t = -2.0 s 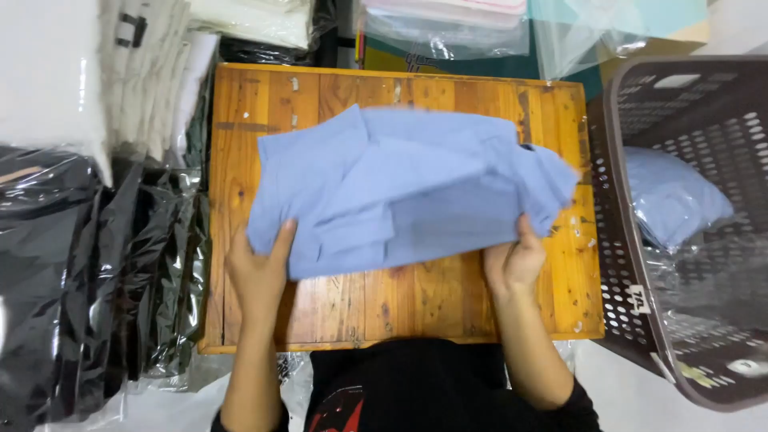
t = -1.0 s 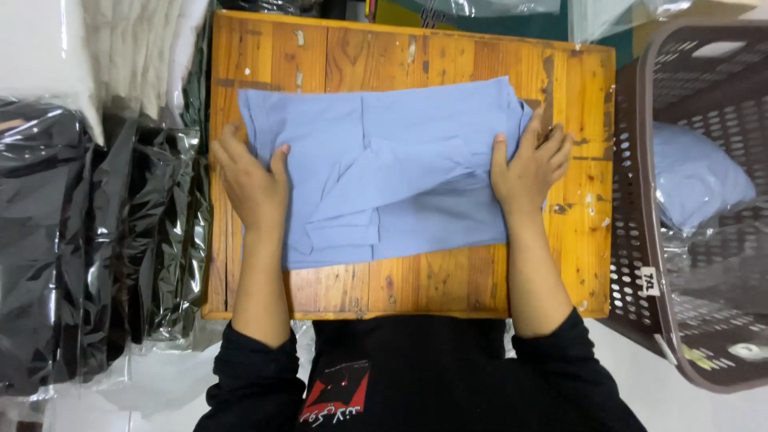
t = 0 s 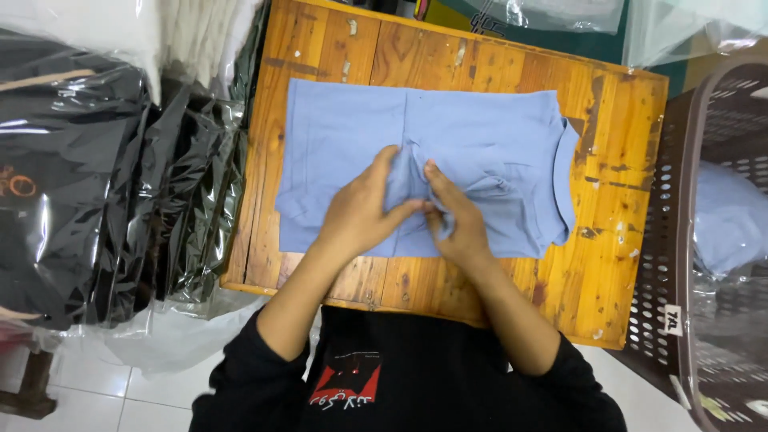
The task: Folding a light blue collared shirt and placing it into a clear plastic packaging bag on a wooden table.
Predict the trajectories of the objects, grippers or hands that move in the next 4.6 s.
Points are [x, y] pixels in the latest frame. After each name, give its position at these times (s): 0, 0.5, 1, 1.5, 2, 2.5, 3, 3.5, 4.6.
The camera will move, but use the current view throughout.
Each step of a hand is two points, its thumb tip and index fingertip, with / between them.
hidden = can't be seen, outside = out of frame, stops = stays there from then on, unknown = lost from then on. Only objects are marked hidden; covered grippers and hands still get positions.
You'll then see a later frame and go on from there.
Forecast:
light blue collared shirt: [422, 170] [423, 170] [440, 171] [469, 195] [449, 198] [454, 195] [454, 159] [447, 143] [454, 172]
left hand: [421, 207]/[398, 150] [365, 245]/[341, 201] [374, 184]/[314, 166] [303, 154]/[291, 150] [303, 198]/[299, 200] [316, 181]/[264, 159] [270, 47]/[276, 27] outside [285, 15]/outside
right hand: [426, 204]/[423, 169] [449, 206]/[466, 165] [474, 187]/[485, 155] [555, 217]/[567, 186] [574, 232]/[589, 199] [543, 213]/[558, 181] [542, 243]/[578, 219] [544, 241]/[576, 218] [556, 281]/[586, 261]

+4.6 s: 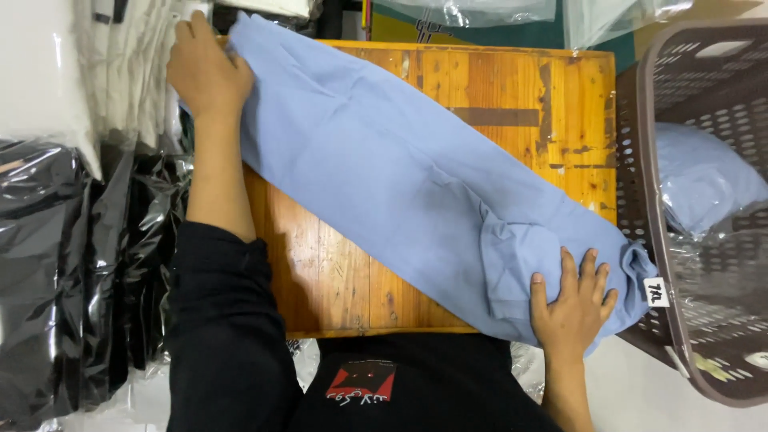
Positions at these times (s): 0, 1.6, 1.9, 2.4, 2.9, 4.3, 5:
light blue collared shirt: [420, 186] [422, 163] [455, 182] [454, 181] [454, 181] [445, 200] [476, 167]
right hand: [539, 277]/[566, 251] [516, 226]/[547, 200] [518, 226]/[549, 200] [516, 225]/[548, 200] [516, 224]/[545, 195] [459, 177]/[444, 162] [532, 127]/[555, 88]

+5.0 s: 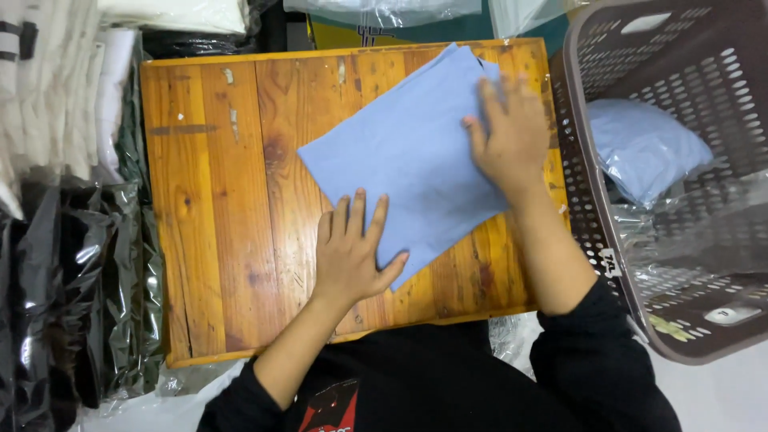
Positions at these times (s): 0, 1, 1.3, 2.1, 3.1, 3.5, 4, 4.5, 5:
light blue collared shirt: [414, 162] [422, 158] [422, 153] [419, 153] [368, 202] [376, 251] [369, 211] stops
left hand: [407, 245]/[388, 195] [363, 175]/[304, 146] [398, 200]/[361, 146] [383, 170]/[356, 126] [318, 202]/[306, 177] [285, 210]/[290, 174] [284, 183]/[285, 174] [271, 176]/[237, 152] [294, 139]/[296, 147]
right hand: [466, 117]/[481, 77] [497, 98]/[505, 91] [504, 118]/[514, 106] [427, 106]/[430, 65] [359, 240]/[328, 169] [460, 197]/[411, 101] [483, 163]/[490, 139] [431, 141]/[423, 112] [431, 116]/[434, 114]

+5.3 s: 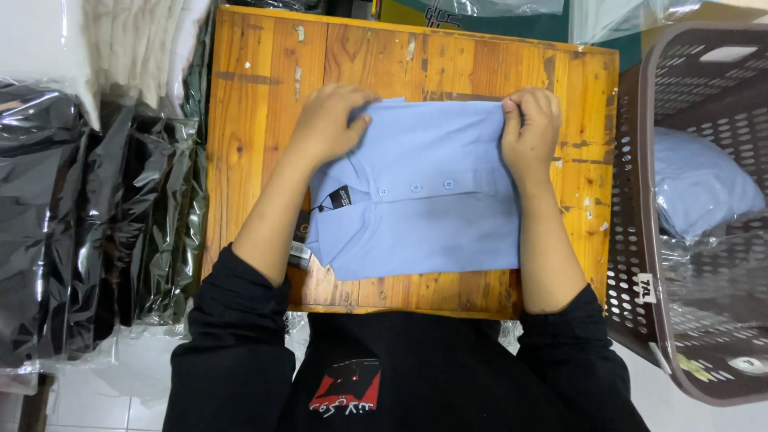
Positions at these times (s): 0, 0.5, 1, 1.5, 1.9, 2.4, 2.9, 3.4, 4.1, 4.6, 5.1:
left hand: [370, 117]/[377, 97] [390, 114]/[394, 111] [398, 111]/[388, 88] [307, 128]/[300, 81] [381, 236]/[339, 190] [368, 248]/[335, 232] [344, 257]/[332, 241] [319, 251]/[317, 234] [321, 155]/[314, 127] [310, 156]/[312, 131] [359, 173]/[357, 132]
right hand: [511, 101]/[507, 109] [516, 99]/[505, 104] [533, 111]/[527, 87] [537, 160]/[540, 125] [479, 210]/[534, 170] [450, 217]/[464, 184] [357, 234]/[359, 238] [373, 231]/[376, 223] [370, 161]/[361, 125] [367, 156]/[357, 144] [467, 136]/[468, 108]

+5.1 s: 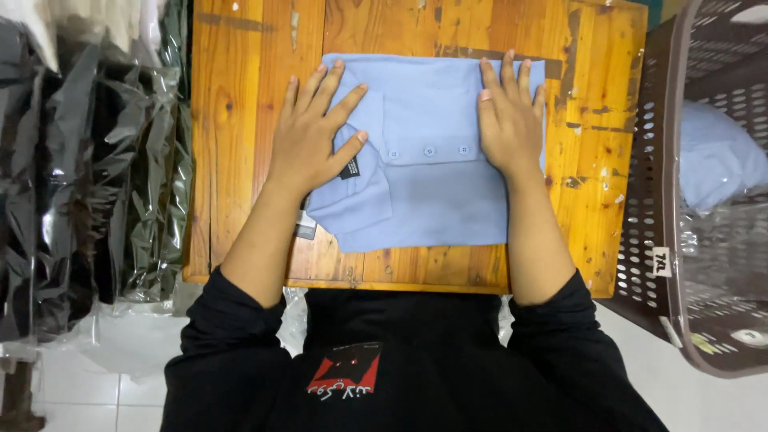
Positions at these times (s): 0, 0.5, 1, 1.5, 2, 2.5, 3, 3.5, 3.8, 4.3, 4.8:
light blue collared shirt: [426, 152] [432, 157] [432, 154] [432, 152] [424, 154] [423, 156] [429, 157] [462, 150] [544, 156] [452, 146] [423, 150]
left hand: [366, 133]/[364, 86] [355, 63]/[346, 53] [341, 43]/[323, 47] [330, 41]/[333, 46] [333, 56]/[319, 65] [340, 70]/[328, 65] [375, 95]/[381, 85] [335, 102]/[328, 80] [357, 133]/[326, 95] [220, 114]/[210, 95] [382, 221]/[365, 153]
right hand: [485, 94]/[485, 63] [519, 69]/[521, 51] [534, 54]/[545, 58] [564, 53]/[560, 45] [327, 246]/[328, 189] [389, 198]/[380, 164] [331, 189]/[401, 114] [544, 120]/[548, 94] [681, 160]/[683, 136] [668, 165]/[664, 146] [633, 197]/[659, 181]

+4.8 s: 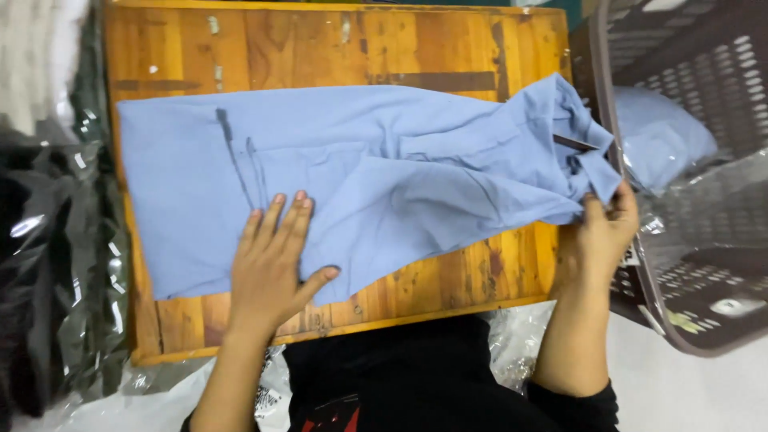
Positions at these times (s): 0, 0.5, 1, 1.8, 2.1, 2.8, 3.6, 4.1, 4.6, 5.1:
light blue collared shirt: [366, 186] [352, 205] [337, 187] [361, 187] [364, 185] [377, 186] [389, 192] [381, 181] [377, 176] [368, 182]
left hand: [334, 267]/[305, 201] [268, 258]/[269, 210] [269, 164]/[239, 119] [359, 264]/[359, 233] [360, 264]/[360, 256] [394, 179]/[375, 145] [429, 77]/[424, 59] [389, 131]/[437, 85] [391, 193]/[401, 180] [334, 187]/[321, 158]
right hand: [586, 195]/[607, 176] [603, 214]/[640, 188] [572, 85]/[567, 73] [591, 227]/[573, 216] [585, 230]/[572, 219] [557, 243]/[568, 233] [583, 235]/[580, 240] [513, 225]/[531, 180] [502, 222]/[520, 179] [500, 223]/[518, 180]

